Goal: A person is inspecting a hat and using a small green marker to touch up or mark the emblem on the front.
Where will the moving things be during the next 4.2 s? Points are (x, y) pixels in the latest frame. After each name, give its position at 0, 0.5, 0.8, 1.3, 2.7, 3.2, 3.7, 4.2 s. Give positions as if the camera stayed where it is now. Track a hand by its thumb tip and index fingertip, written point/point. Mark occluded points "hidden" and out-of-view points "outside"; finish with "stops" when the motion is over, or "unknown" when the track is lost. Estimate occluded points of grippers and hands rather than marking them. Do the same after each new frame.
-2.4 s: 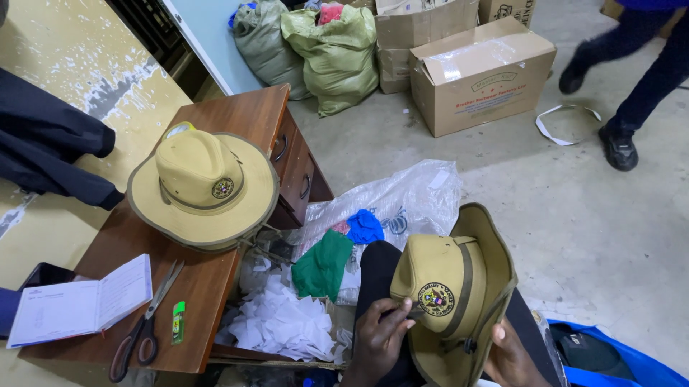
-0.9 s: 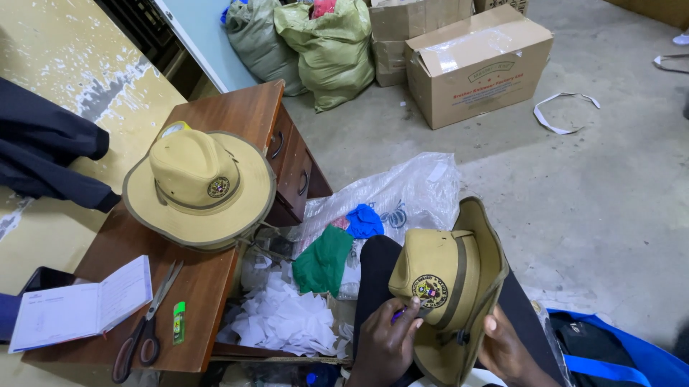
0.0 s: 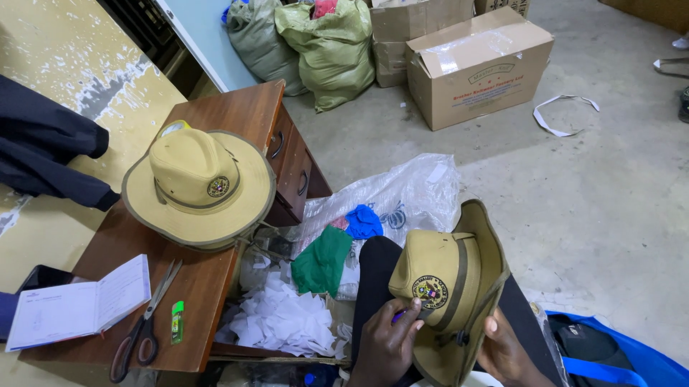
small purple pen-like tool: (399, 316) (398, 316) (400, 318) (401, 320) (402, 321) (402, 322) (407, 327) (407, 329)

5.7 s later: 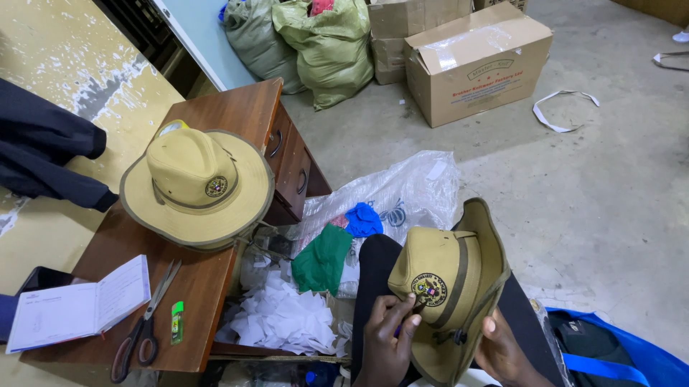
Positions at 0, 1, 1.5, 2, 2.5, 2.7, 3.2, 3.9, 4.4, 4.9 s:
right hand: (486, 319)/(467, 278) (484, 318)/(464, 280) (487, 318)/(468, 278) (488, 320)/(467, 281) (484, 321)/(468, 281) (485, 324)/(465, 279) (483, 321)/(464, 277) (481, 318)/(464, 280) (470, 325)/(456, 281) (468, 327)/(454, 279)

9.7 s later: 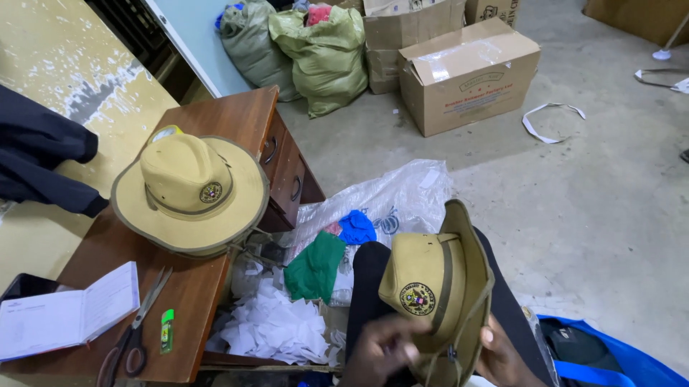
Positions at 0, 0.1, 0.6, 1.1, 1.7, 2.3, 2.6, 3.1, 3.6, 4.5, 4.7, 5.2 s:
small purple pen-like tool: (390, 345) (388, 325) (406, 319) (409, 319) (406, 327) (395, 318) (398, 314) (398, 318) (414, 320) (407, 318) (406, 317) (404, 324)
left hand: (421, 355)/(428, 324) (408, 331)/(404, 289) (411, 326)/(404, 298) (414, 328)/(409, 306) (417, 327)/(409, 303) (413, 324)/(410, 302) (413, 324)/(416, 304) (402, 322)/(417, 313) (412, 327)/(415, 308) (417, 325)/(420, 305) (417, 325)/(421, 305) (419, 333)/(421, 310)

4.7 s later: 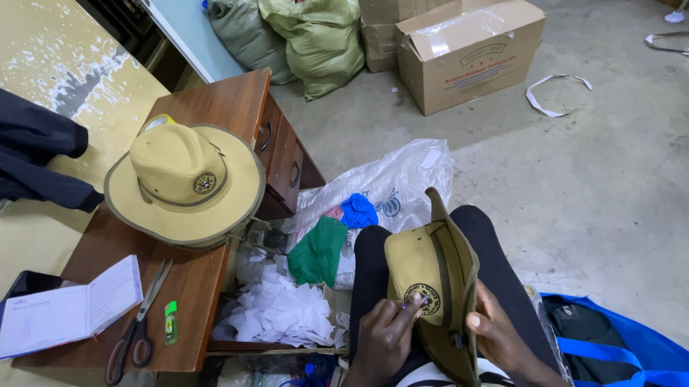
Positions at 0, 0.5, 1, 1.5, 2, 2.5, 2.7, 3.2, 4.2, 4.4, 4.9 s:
khaki brimmed hat with emblem: (433, 281) (436, 280) (441, 281) (437, 281) (438, 280) (447, 278) (441, 277) stops
small purple pen-like tool: (404, 305) (402, 313) (416, 320) (414, 306) (415, 306) (399, 316) (406, 316) (409, 313) (411, 313) (411, 313) (406, 307)
left hand: (416, 312)/(419, 294) (418, 320)/(419, 298) (427, 316)/(419, 291) (421, 313)/(421, 296) (422, 313)/(416, 296) (409, 312)/(397, 291) (415, 316)/(405, 296) (413, 315)/(409, 293) (415, 315)/(409, 292) (417, 315)/(412, 292) (410, 312)/(403, 294)
right hand: (470, 313)/(452, 266) (473, 313)/(456, 267) (471, 313)/(453, 268) (471, 311)/(455, 267) (470, 312)/(461, 270) (493, 317)/(466, 278) (492, 319)/(458, 281) (492, 311)/(466, 273) (489, 315)/(461, 277) stops

